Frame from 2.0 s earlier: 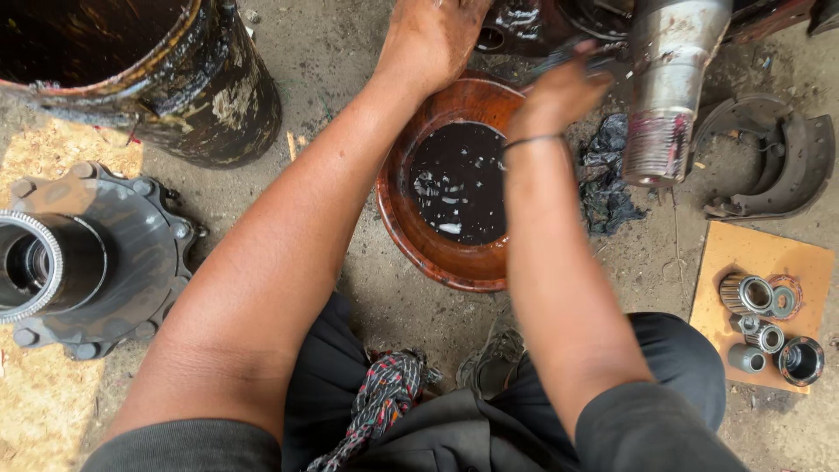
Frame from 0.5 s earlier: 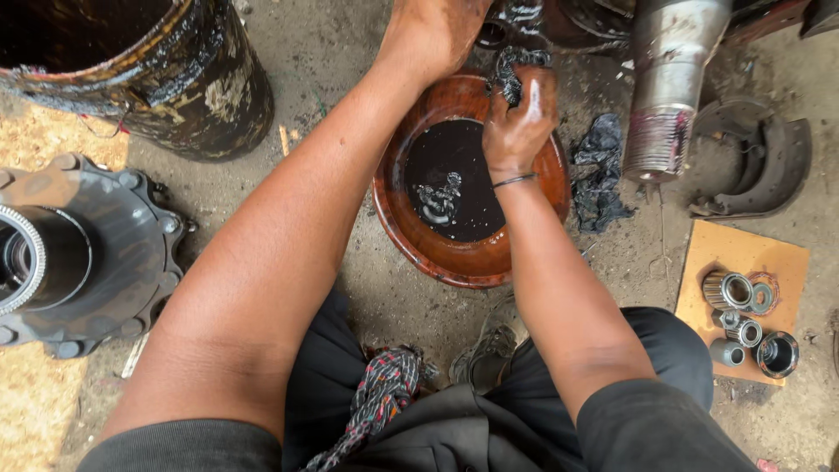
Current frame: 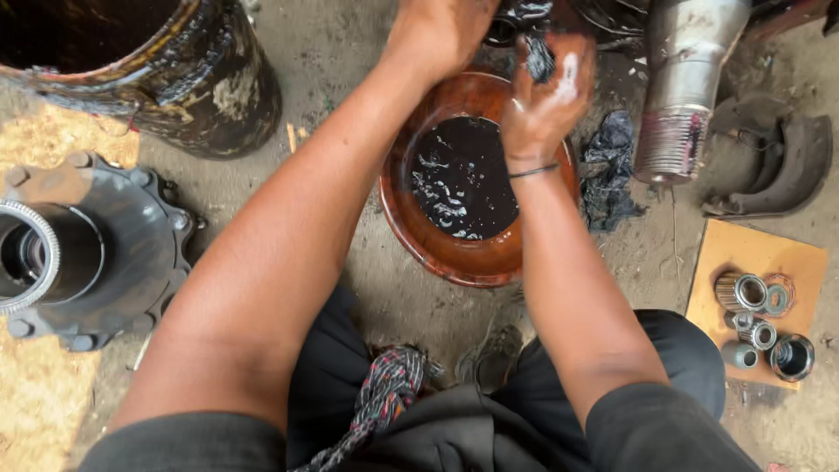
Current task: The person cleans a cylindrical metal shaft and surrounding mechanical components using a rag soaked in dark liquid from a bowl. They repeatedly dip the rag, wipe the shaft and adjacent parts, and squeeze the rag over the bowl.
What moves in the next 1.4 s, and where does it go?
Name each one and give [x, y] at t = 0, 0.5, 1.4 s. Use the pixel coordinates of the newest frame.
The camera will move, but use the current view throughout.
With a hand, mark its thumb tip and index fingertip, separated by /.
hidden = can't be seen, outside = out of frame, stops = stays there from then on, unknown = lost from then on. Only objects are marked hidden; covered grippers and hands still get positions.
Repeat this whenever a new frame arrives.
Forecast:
dark oil-soaked wiping rag: [537, 56] [495, 146] [459, 234]
right hand: [523, 68]/[538, 60] [488, 151]/[504, 145] [455, 243]/[449, 229]

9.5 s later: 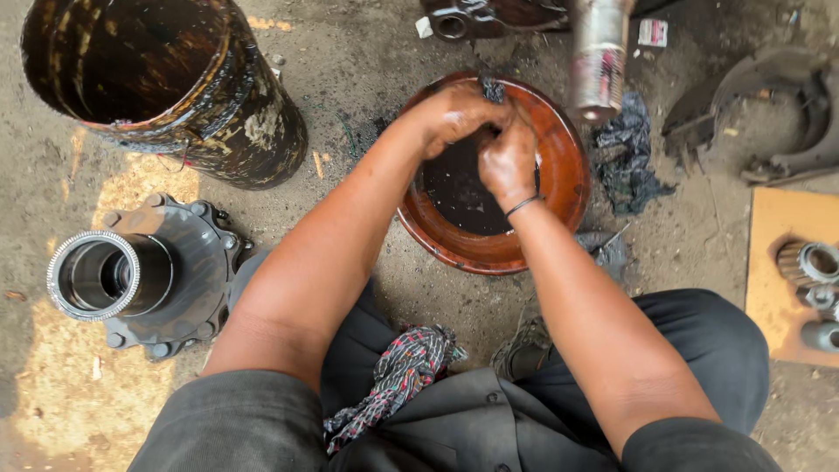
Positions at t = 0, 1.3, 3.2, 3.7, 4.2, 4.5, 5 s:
dark oil-soaked wiping rag: [492, 94] [511, 24] hidden hidden hidden hidden hidden
left hand: [505, 117]/[497, 117] [450, 15]/outside outside outside outside outside outside
right hand: [487, 124]/[496, 89] [507, 62]/[514, 51] [627, 10]/[617, 12] [632, 16]/[621, 12] [635, 10]/[625, 6] [629, 19]/[616, 10] [628, 17]/[614, 11]

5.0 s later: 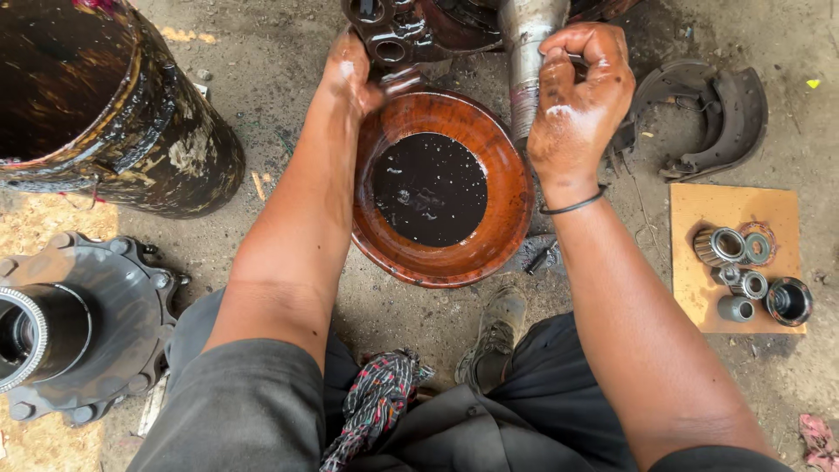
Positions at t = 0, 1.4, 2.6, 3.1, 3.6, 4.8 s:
dark oil-soaked wiping rag: hidden [394, 62] [396, 75] [389, 66] [390, 99] [426, 112]
left hand: [377, 16]/[393, 22] [353, 43]/[371, 29] [355, 40]/[366, 44] [331, 46]/[345, 30] [360, 64]/[352, 50] [409, 102]/[415, 98]

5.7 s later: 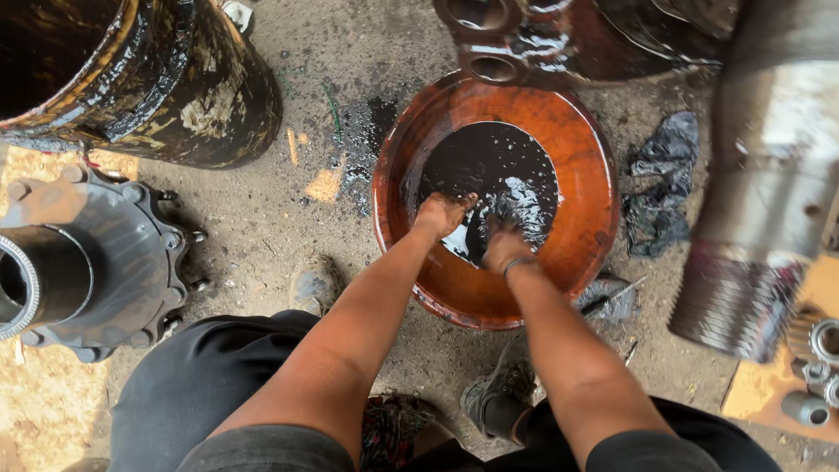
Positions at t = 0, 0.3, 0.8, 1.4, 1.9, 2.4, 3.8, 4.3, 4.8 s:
dark oil-soaked wiping rag: [499, 216] [485, 233] [477, 232] [533, 130] outside outside outside [497, 4] [486, 50]
left hand: [478, 196]/[465, 206] [482, 205]/[462, 208] [483, 196]/[469, 200] [545, 92]/[559, 98] outside outside outside outside/[490, 20] outside
right hand: [490, 252]/[499, 210] [505, 228]/[520, 212] [478, 220]/[475, 206] [512, 150]/[548, 97] outside outside [690, 195]/[807, 128] [674, 208]/[741, 149] [660, 221]/[741, 164]

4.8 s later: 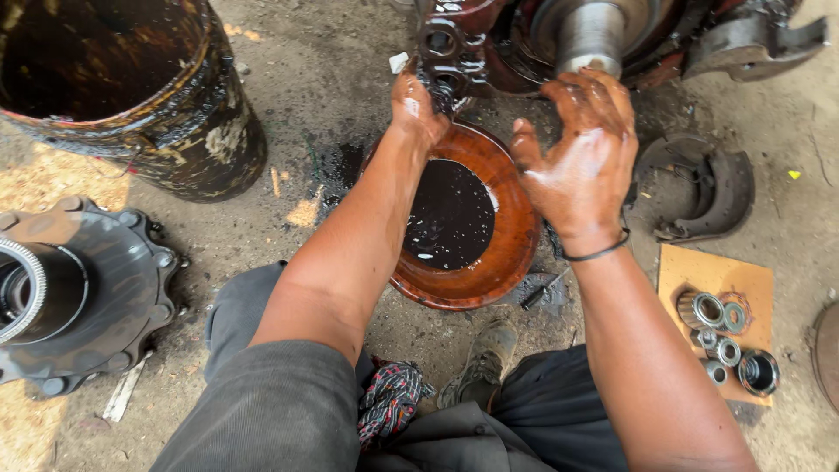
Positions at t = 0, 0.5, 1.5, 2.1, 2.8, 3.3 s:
dark oil-soaked wiping rag: [440, 93] [453, 112] [456, 75] [460, 71] [493, 107] [536, 101]
left hand: [421, 50]/[440, 40] [423, 86]/[438, 97] [448, 57]/[444, 44] [445, 46]/[443, 55] [449, 34]/[443, 67] [451, 35]/[430, 60]
right hand: [528, 128]/[550, 96] [540, 164]/[542, 152] [455, 102]/[468, 67] [458, 107]/[468, 81] [482, 110]/[494, 96] [523, 111]/[538, 99]

